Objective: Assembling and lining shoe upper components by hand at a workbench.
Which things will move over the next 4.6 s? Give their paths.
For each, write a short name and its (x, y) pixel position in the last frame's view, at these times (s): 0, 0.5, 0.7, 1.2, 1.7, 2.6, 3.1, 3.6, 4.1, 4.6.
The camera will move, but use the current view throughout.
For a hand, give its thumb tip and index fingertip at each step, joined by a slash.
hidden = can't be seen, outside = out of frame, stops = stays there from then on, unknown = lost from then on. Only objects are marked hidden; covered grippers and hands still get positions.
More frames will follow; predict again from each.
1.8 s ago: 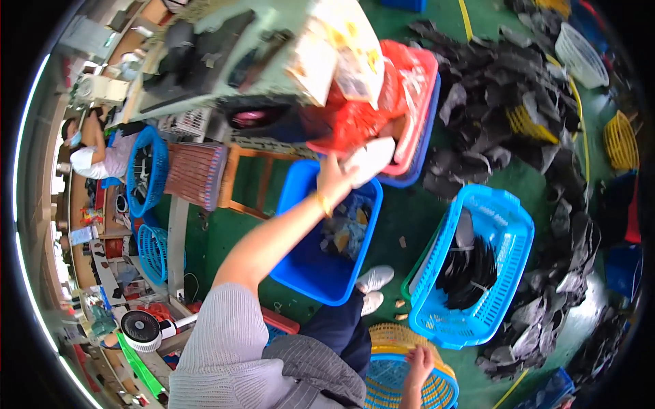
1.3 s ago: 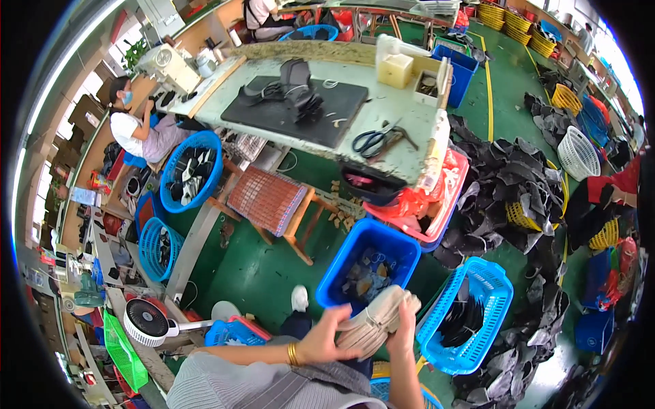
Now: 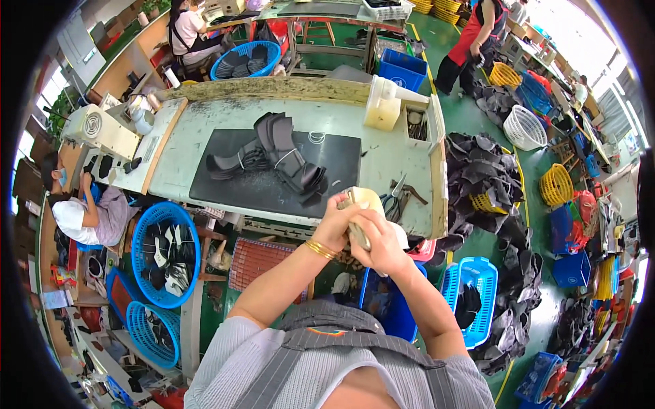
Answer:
banded bundle of tan lining pieces: (363, 213) (356, 153) (367, 146) (354, 116) (352, 138) (333, 150) (338, 149) (340, 156) (329, 133) (319, 115)
small loose stack of tan lining pieces: hidden hidden hidden hidden hidden hidden hidden hidden (358, 154) (333, 149)
stack of black shoe upper panels: (288, 155) (288, 155) (288, 155) (288, 155) (288, 155) (288, 155) (288, 155) (288, 155) (288, 155) (278, 137)
left hand: (358, 200)/(358, 197) (367, 155)/(359, 142) (366, 161)/(359, 136) (343, 125)/(338, 110) (352, 131)/(352, 120) (328, 140)/(329, 132) (338, 135)/(340, 125) (341, 132)/(349, 135) (333, 113)/(340, 110) (247, 177)/(245, 145)
right hand: (353, 240)/(353, 219) (361, 187)/(371, 176) (362, 167)/(373, 157) (343, 142)/(352, 137) (341, 155)/(352, 150) (344, 169)/(353, 163) (350, 163)/(356, 159) (363, 168)/(363, 156) (360, 174)/(359, 164) (282, 175)/(294, 142)

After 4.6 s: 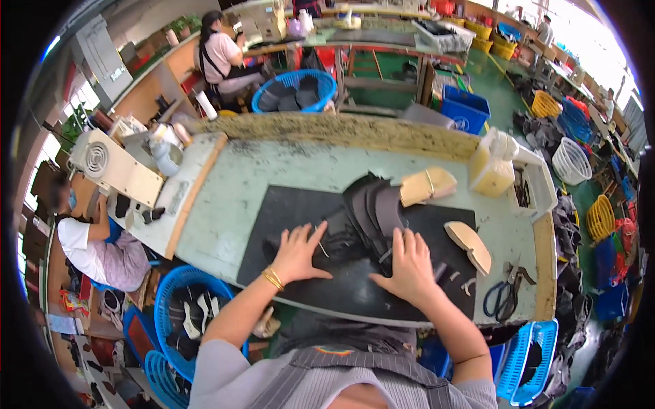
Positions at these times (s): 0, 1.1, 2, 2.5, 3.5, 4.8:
tied bundle of narrow curved black pieces: (319, 241) (243, 183) stops
stack of black shoe upper panels: (377, 217) (339, 227) (337, 246) (330, 208) (338, 201) (335, 195)
left hand: (324, 267)/(323, 223) (343, 250)/(353, 236) (293, 262)/(316, 245) (345, 209)/(355, 211) (341, 215)/(354, 196) (448, 258)/(456, 235)
right hand: (383, 273)/(404, 227) (352, 241)/(362, 227) (484, 210)/(486, 215) (447, 242)/(461, 222) (436, 253)/(439, 243) (498, 232)/(493, 232)

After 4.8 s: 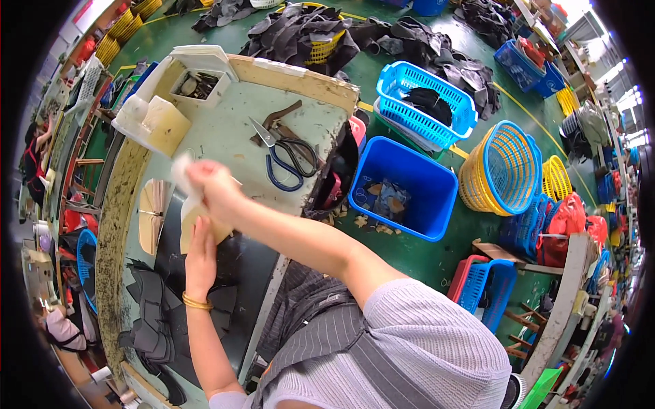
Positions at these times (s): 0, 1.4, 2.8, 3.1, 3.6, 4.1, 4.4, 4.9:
white adhesive lining piece: (186, 176) (269, 274) (245, 310) (262, 334) (230, 326) (223, 309) stops
left hand: (206, 234)/(188, 214) (257, 308)/(259, 302) (264, 328)/(264, 327) (229, 354)/(235, 357) (241, 350)/(236, 340) (209, 327)/(214, 329) (216, 328)/(213, 330) (252, 326)/(216, 299)
right hand: (192, 164)/(192, 169) (317, 275)/(317, 273) (268, 274)/(257, 286) (332, 259)/(328, 263) (227, 319)/(224, 311) (222, 295)/(226, 288) (226, 296)/(228, 289) (227, 290)/(226, 283)

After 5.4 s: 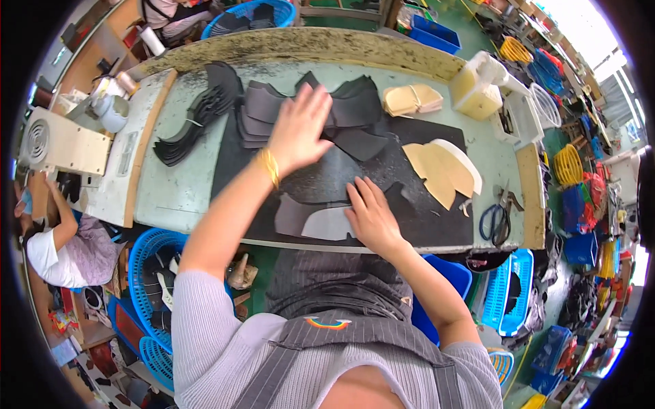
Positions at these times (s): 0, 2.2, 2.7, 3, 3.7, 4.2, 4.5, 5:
black shoe upper panel: (343, 215) (337, 239) (337, 239) hidden hidden hidden hidden hidden
white adhesive lining piece: (332, 223) (316, 231) (316, 231) hidden hidden hidden hidden hidden
white adhesive lining piece: hidden (424, 233) (395, 287) (351, 216) (349, 220) (348, 219) (341, 217) (343, 223)
left hand: (325, 144)/(329, 111) (416, 248)/(420, 253) (401, 297)/(400, 280) (338, 224)/(336, 221) (327, 217)/(318, 220) (325, 225)/(323, 208) (361, 258)/(365, 217) (311, 138)/(316, 116)
right hand: (354, 209)/(354, 187) (451, 238)/(435, 231) (400, 293)/(410, 270) (380, 212)/(382, 201) (371, 215)/(376, 211) (369, 216)/(375, 211) (389, 209)/(397, 206) (432, 174)/(431, 167)

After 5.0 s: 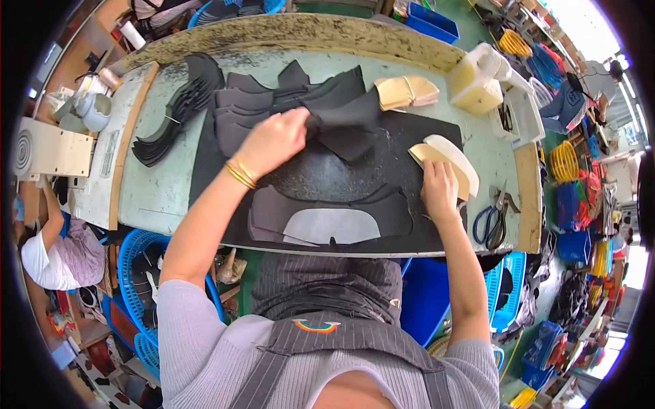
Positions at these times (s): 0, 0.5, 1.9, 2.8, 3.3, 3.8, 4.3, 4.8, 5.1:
black shoe upper panel: (319, 118) (333, 209) (335, 206) (335, 206) (335, 206) (335, 206) (322, 279) (330, 233) (329, 297)
white adhesive lining piece: hidden (450, 171) (425, 250) (340, 213) (336, 217) (344, 215) (335, 290) (347, 242) (339, 300)
left hand: (300, 133)/(306, 110) (396, 225)/(384, 206) (414, 266)/(417, 262) (317, 217)/(311, 220) (309, 217)/(294, 220) (328, 253)/(357, 222) (330, 301)/(349, 296) (331, 265)/(353, 246) (329, 305)/(351, 300)
right hand: (429, 176)/(429, 168) (444, 178)/(446, 169) (440, 246)/(434, 243) (373, 210)/(374, 209) (363, 213)/(367, 214) (372, 215)/(385, 215) (426, 164)/(434, 159) (372, 220)/(385, 188) (430, 179)/(438, 173)

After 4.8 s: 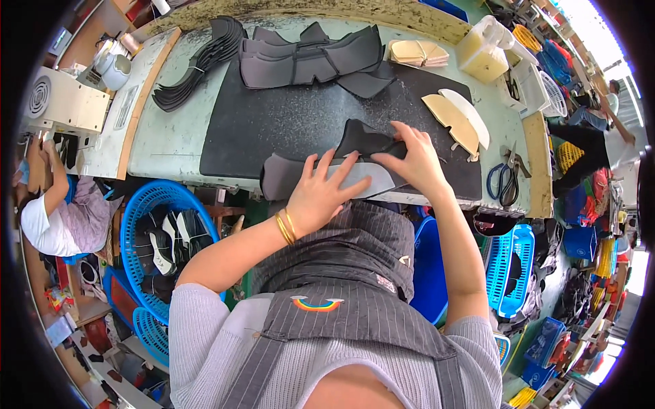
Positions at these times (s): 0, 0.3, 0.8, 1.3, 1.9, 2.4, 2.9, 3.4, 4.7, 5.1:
small loose stack of tan lining pieces: (456, 121) (456, 121) (438, 123) stops
black shoe upper panel: (343, 169) (340, 242) (358, 234) stops
black shoe upper panel: hidden hidden (309, 59) (350, 146) stops
black shoe upper panel: hidden hidden hidden hidden hidden hidden hidden hidden (310, 66) (351, 152)
white adhesive lining piece: (360, 180) (350, 250) (349, 243) stops
white adhesive lining piece: hidden hidden hidden (437, 115) (396, 157) (389, 164) (391, 192) (360, 163) (339, 170) (339, 170)
tan backing paper: hidden hidden hidden hidden hidden hidden (441, 255) (393, 241) stops
left hand: (343, 206)/(367, 183) (340, 257)/(363, 250) (313, 88)/(319, 64) (425, 153)/(422, 121) (385, 135)/(394, 129) (378, 171)/(386, 158) (352, 159)/(355, 170) (344, 172)/(339, 167) (314, 80)/(313, 63) (360, 182)/(360, 158)
right hand: (385, 158)/(396, 127) (439, 122)/(446, 119) (433, 130)/(430, 122) (451, 116)/(451, 115) (399, 145)/(403, 122) (392, 171)/(399, 155) (463, 236)/(460, 242) (401, 156)/(404, 158) (443, 132)/(450, 131) (435, 128)/(436, 123)

